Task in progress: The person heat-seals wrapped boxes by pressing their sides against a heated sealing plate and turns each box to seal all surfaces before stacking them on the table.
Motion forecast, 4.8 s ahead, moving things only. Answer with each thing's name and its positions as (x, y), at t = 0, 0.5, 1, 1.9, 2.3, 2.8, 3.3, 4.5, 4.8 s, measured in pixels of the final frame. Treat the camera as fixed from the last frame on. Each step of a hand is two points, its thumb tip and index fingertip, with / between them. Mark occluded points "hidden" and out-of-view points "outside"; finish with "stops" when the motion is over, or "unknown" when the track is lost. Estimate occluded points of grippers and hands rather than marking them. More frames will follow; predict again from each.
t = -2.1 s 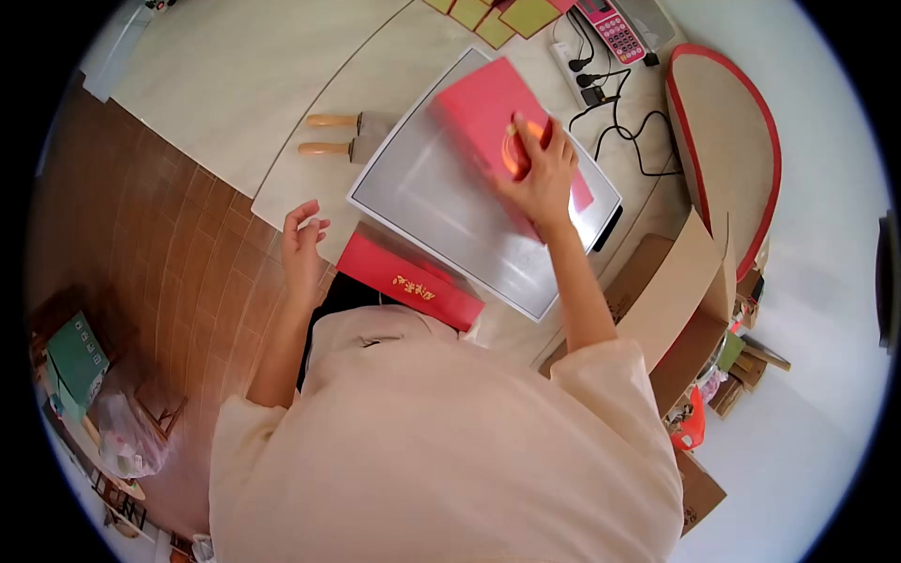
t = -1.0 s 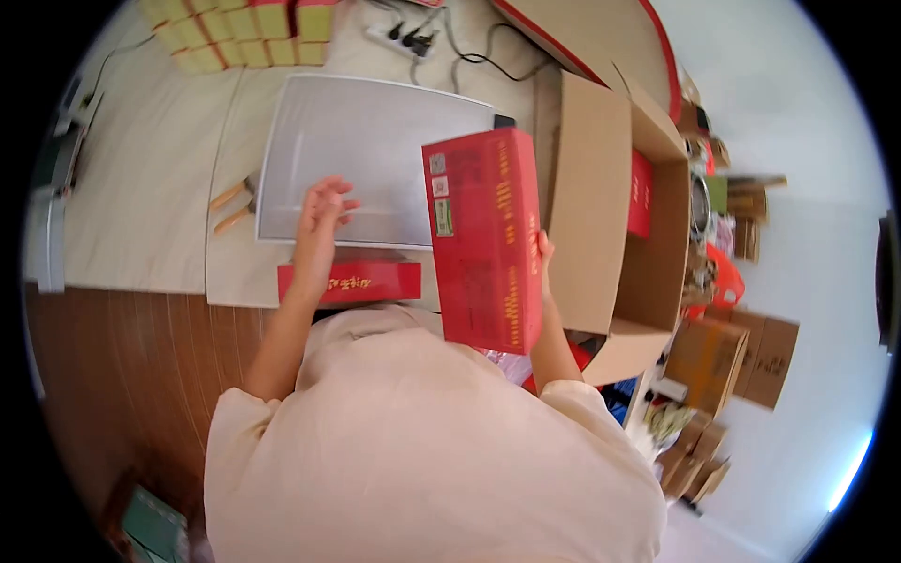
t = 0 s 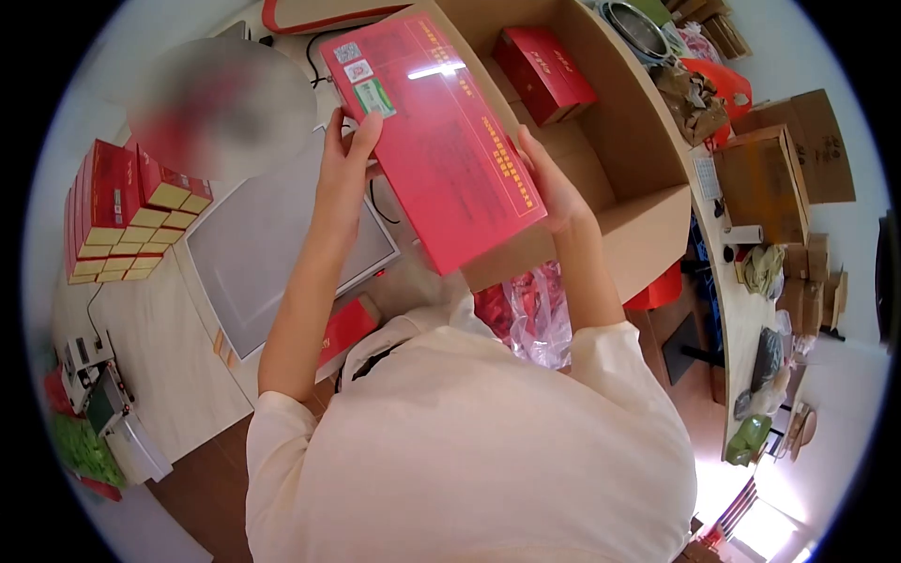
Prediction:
red wrapped gift box: (435, 141) (565, 43) (520, 70) (498, 60) (498, 66) (498, 66) hidden hidden hidden
red wrapped gift box: (346, 329) (346, 329) (346, 329) (292, 361) (269, 278) (228, 251) (253, 251) (225, 252) (285, 304)
left hand: (379, 114)/(350, 108) (274, 166)/(281, 152) (262, 332)/(263, 323) (312, 384)/(277, 345) (266, 269)/(257, 238) (209, 295)/(201, 279) (274, 397)/(269, 389) (288, 420)/(287, 413) (287, 412)/(285, 404)
right hand: (520, 129)/(475, 145) (580, 62)/(607, 53) (515, 82)/(532, 66) (510, 65)/(511, 51) (378, 188)/(375, 161) (286, 240)/(268, 193) (273, 269)/(221, 238) (236, 267)/(200, 234) (304, 318)/(252, 290)

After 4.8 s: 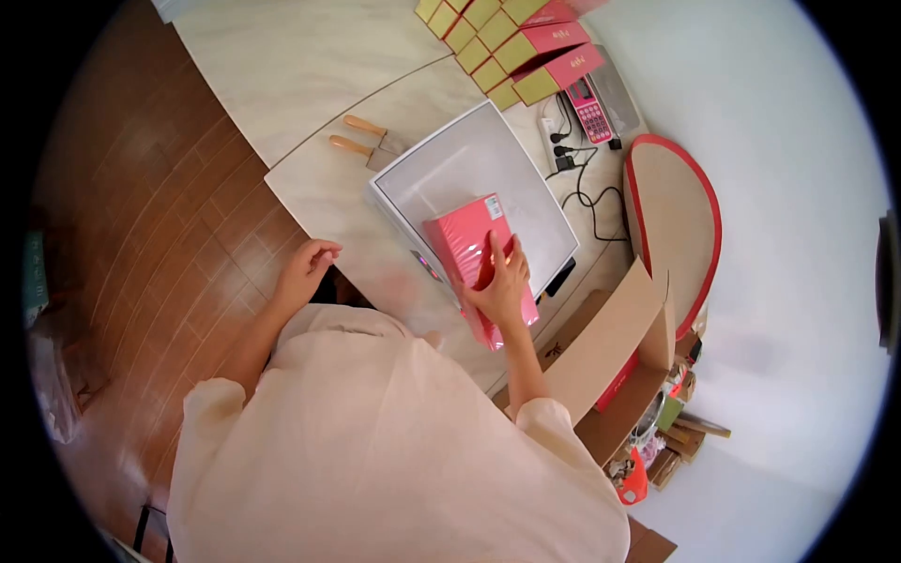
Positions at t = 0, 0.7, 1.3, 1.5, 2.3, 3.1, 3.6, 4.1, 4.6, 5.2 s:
red wrapped gift box: (481, 267) (526, 314) (500, 298) (498, 256) (507, 241) (515, 274) (526, 286) (562, 301) (510, 278) (495, 298)
left hand: (328, 255)/(335, 250) (437, 267)/(447, 266) (470, 262)/(487, 234) (462, 230)/(473, 203) (468, 223)/(459, 175) (492, 254)/(476, 214) (513, 272)/(486, 205) (564, 285)/(549, 187) (493, 202)/(506, 171) (473, 261)/(480, 238)
right hand: (462, 282)/(495, 232) (557, 308)/(544, 270) (467, 292)/(510, 264) (473, 247)/(515, 220) (553, 251)/(523, 210) (551, 298)/(524, 253) (560, 310)/(534, 264) (580, 316)/(556, 268) (507, 294)/(535, 253) (458, 298)/(492, 265)

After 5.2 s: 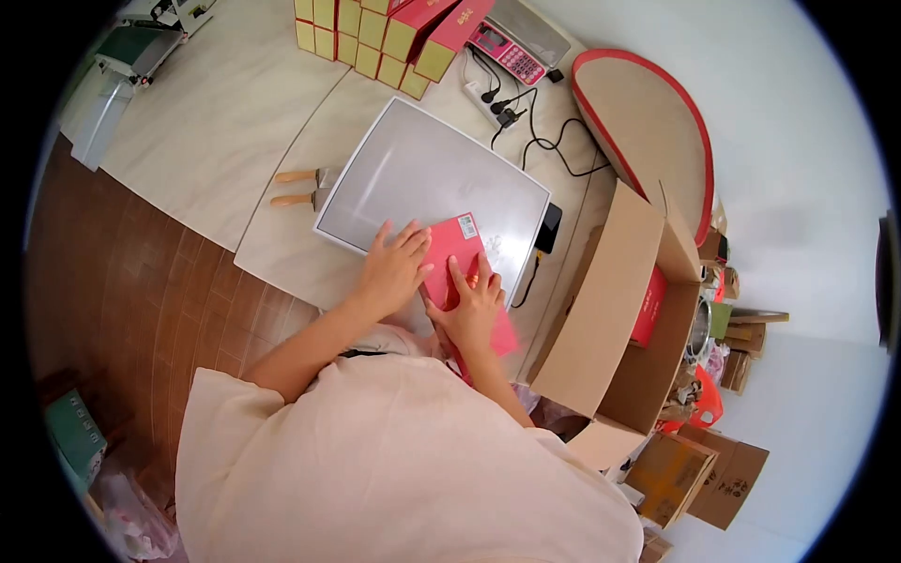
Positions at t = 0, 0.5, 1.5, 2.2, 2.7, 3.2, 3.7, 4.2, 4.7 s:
red wrapped gift box: (466, 291) (471, 276) (425, 246) (443, 220) (453, 221) (453, 213) (460, 159) (461, 227) (543, 306)
left hand: (429, 265)/(428, 239) (406, 265)/(398, 228) (422, 273)/(378, 222) (397, 258)/(371, 226) (365, 270)/(360, 249) (361, 261)/(359, 246) (343, 283)/(342, 269) (344, 301)/(346, 288) (511, 297)/(505, 270)
right hand: (433, 304)/(451, 261) (520, 274)/(486, 252) (399, 308)/(477, 242) (433, 256)/(466, 190) (425, 272)/(465, 207) (432, 248)/(456, 194) (441, 174)/(464, 133) (451, 256)/(465, 205) (583, 321)/(556, 300)

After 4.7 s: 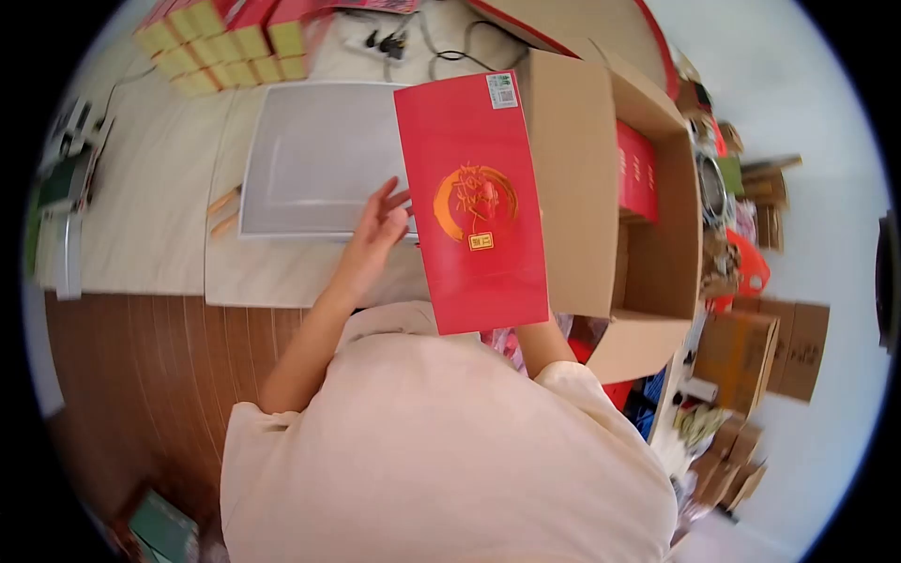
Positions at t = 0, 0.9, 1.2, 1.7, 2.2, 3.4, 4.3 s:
red wrapped gift box: (473, 204) (616, 191) (662, 173) (649, 144) (606, 150) hidden hidden
left hand: (395, 204)/(400, 181) (576, 156)/(562, 143) (514, 164)/(515, 158) (433, 182)/(439, 183) (441, 165)/(445, 167) (148, 61)/(151, 54) outside
right hand: (531, 202)/(486, 190) (654, 222)/(638, 194) (683, 198)/(688, 186) (673, 152)/(673, 143) (589, 156)/(607, 144) (326, 17)/outside outside

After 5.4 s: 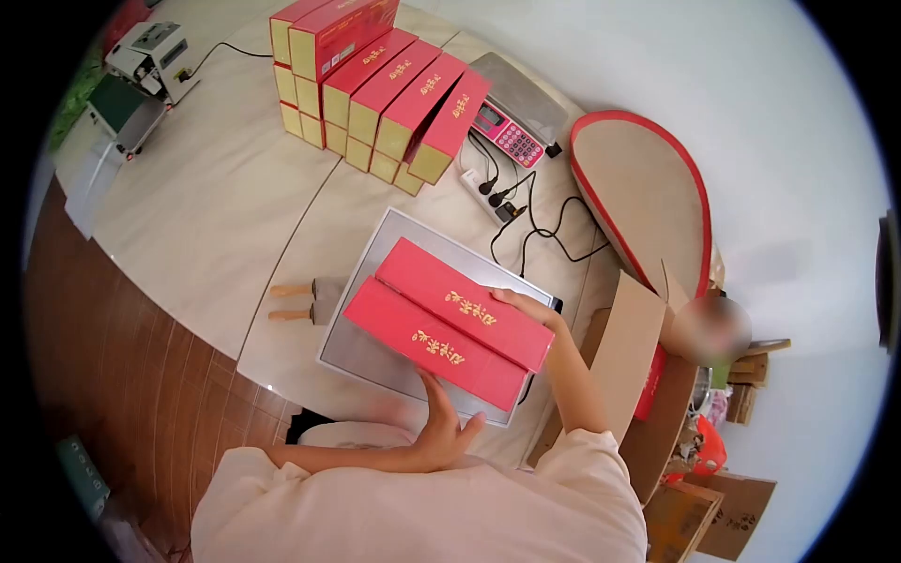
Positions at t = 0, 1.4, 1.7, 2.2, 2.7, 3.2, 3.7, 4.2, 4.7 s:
red wrapped gift box: (466, 301) (462, 309) (466, 308) (489, 323) (395, 285) (476, 313) (463, 315) (450, 305) (445, 308)
red wrapped gift box: (435, 346) (443, 353) (450, 355) (470, 367) (384, 334) (460, 358) (445, 360) (430, 351) (419, 350)
left hand: (480, 417)/(427, 367) (402, 289)/(403, 278) (400, 284)/(403, 279) (418, 295)/(423, 298) (310, 263)/(329, 271) (415, 284)/(414, 279) (397, 283)/(405, 286) (311, 323)/(329, 297) (398, 361)/(393, 336)
right hand: (492, 288)/(471, 292) (537, 344)/(534, 324) (541, 346)/(532, 330) (566, 348)/(563, 334) (487, 305)/(481, 290) (551, 345)/(543, 332) (535, 350)/(535, 337) (537, 316)/(537, 299) (424, 292)/(434, 281)

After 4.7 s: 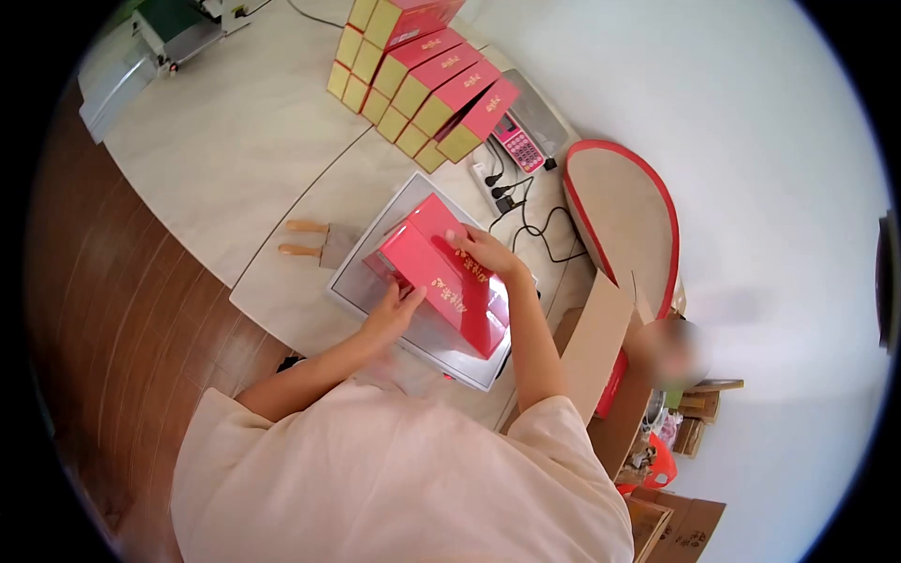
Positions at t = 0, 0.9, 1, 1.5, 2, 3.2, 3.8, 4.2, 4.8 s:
red wrapped gift box: (460, 258) (537, 294) (537, 294) (531, 294) (528, 294) (513, 263) (472, 269) (478, 273) (502, 285)
red wrapped gift box: (434, 289) (503, 267) (503, 267) (503, 265) (502, 266) (476, 281) (451, 293) (446, 302) (480, 321)
left hand: (421, 288)/(412, 273) (496, 227)/(489, 217) (518, 217)/(509, 200) (525, 214)/(525, 215) (524, 212)/(525, 215) (457, 291)/(416, 246) (416, 290)/(375, 249) (431, 216)/(422, 221) (441, 247)/(432, 258)
right hand: (449, 236)/(452, 236) (592, 294)/(581, 277) (591, 276)/(585, 259) (570, 269)/(561, 260) (570, 269)/(560, 260) (532, 246)/(504, 240) (541, 234)/(518, 220) (535, 326)/(515, 306) (571, 312)/(549, 298)

